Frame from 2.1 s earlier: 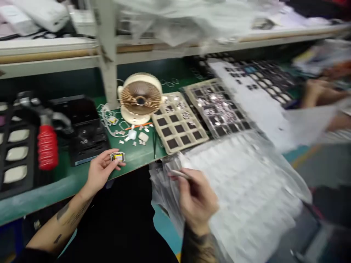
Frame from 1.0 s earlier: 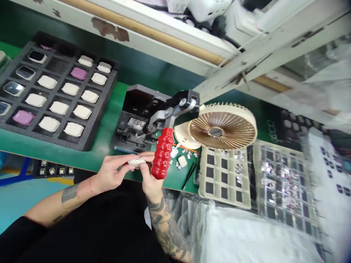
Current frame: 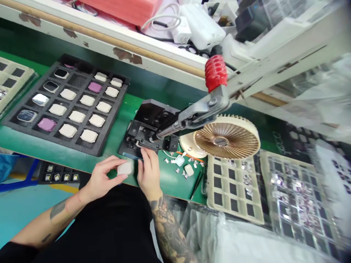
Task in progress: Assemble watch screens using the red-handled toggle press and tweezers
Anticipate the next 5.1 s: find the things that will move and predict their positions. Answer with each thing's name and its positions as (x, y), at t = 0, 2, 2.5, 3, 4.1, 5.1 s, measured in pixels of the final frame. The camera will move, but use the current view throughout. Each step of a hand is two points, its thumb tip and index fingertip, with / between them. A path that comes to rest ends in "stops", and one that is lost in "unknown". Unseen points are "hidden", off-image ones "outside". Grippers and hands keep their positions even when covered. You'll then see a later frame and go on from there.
red-handled toggle press lever: (216, 73) hidden (163, 153) stops
purple watch body: (69, 66) hidden hidden (144, 170) (145, 165) (145, 165)
black tweezers: (196, 186) (196, 186) (196, 186) (200, 186) (171, 187) (171, 188)
left hand: (127, 174)/(128, 163) (73, 68)/(74, 66) unknown

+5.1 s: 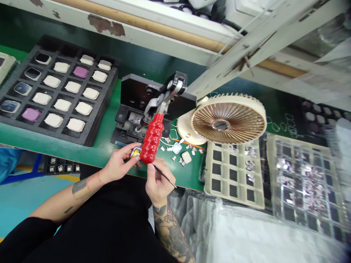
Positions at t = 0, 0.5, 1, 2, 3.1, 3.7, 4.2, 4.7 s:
purple watch body: (136, 153) (136, 153) (135, 150) (136, 151) (145, 160) (143, 162) (148, 162) (135, 159)
black tweezers: (163, 175) (163, 161) (169, 164) (205, 125) (191, 170) stops
left hand: (139, 158)/(142, 144) (138, 159)/(141, 145) (138, 154)/(139, 141) (139, 154)/(137, 141) (150, 165)/(149, 156) (148, 167)/(148, 159) (150, 165)/(154, 163) (141, 162)/(144, 158)
right hand: (150, 164)/(147, 161) (152, 159)/(146, 159) (158, 158)/(156, 155) (205, 126)/(198, 124) (300, 195)/(293, 187) unknown

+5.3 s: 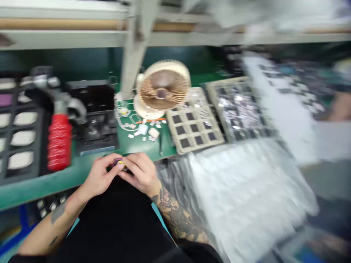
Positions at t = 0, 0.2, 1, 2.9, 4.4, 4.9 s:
purple watch body: (120, 162) (133, 162) (131, 156) hidden (182, 185) (170, 196)
stack of plastic trays with white liners: (247, 197) (247, 197) (222, 194) (265, 221) (241, 209) (138, 190)
left hand: (124, 165)/(124, 165) (137, 166)/(136, 160) (134, 158)/(128, 148) unknown
right hand: (116, 173)/(116, 162) (145, 180)/(155, 160) (283, 175)/(279, 172) (195, 233)/(209, 232) (213, 234)/(213, 228) outside

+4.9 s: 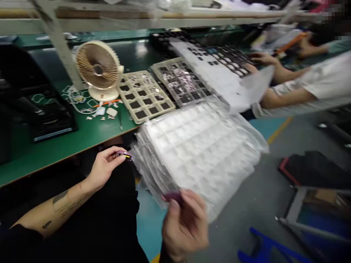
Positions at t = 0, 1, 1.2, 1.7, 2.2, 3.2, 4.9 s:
purple watch body: (124, 155) (31, 136) (43, 131) (46, 131) (34, 136) hidden hidden
purple watch back cover: (173, 197) (30, 134) (42, 130) (46, 130) (33, 134) hidden hidden
left hand: (127, 156)/(126, 152) (26, 135)/(35, 129) (37, 132)/(44, 126) (43, 129)/(49, 126) (38, 135)/(37, 135) (55, 128)/(59, 123) unknown
right hand: (174, 200)/(182, 198) (43, 140)/(21, 134) (52, 132)/(43, 121) (47, 115)/(46, 113) outside (74, 124)/(68, 113) (115, 117)/(118, 111)

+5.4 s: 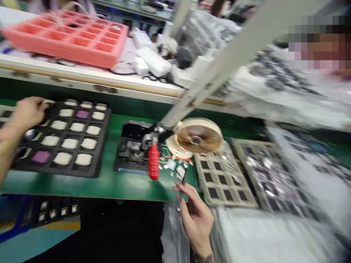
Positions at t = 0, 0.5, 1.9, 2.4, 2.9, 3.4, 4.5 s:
black tweezers: (182, 188) (164, 184) (172, 188) (168, 185) (181, 186) (187, 154) (189, 178)
white watch body: hidden (123, 186) (147, 176) (147, 174) (144, 172) (143, 180) (159, 182)
left hand: (63, 94)/(59, 95) (123, 190)/(124, 179) (149, 179)/(146, 165) (150, 179)/(147, 166) (145, 169)/(146, 167) (147, 182)/(145, 174) (163, 182)/(160, 180)
right hand: (178, 194)/(175, 184) (154, 179)/(151, 173) (161, 183)/(163, 179) (161, 186)/(159, 183) (181, 186)/(178, 185) (181, 148)/(178, 143) (208, 181)/(205, 176)

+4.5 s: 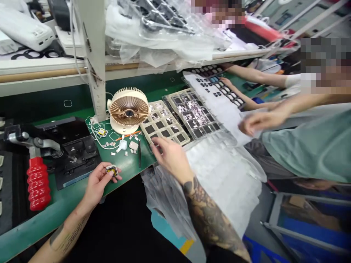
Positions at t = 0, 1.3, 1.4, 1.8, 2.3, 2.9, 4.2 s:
white watch body: (112, 171) (131, 174) (130, 179) (108, 171) (113, 173) (117, 176) (108, 171)
small metal watch button: hidden (143, 161) (134, 165) (116, 167) (126, 163) (123, 172) hidden
left hand: (114, 169)/(114, 167) (132, 176)/(136, 172) (131, 178)/(135, 175) (108, 168)/(113, 167) (118, 174)/(121, 169) (123, 176)/(121, 184) (111, 171)/(109, 164)
right hand: (152, 145)/(149, 141) (146, 162)/(145, 161) (139, 167)/(133, 166) (124, 168)/(115, 166) (126, 164)/(125, 164) (123, 171)/(122, 173) (134, 148)/(132, 143)

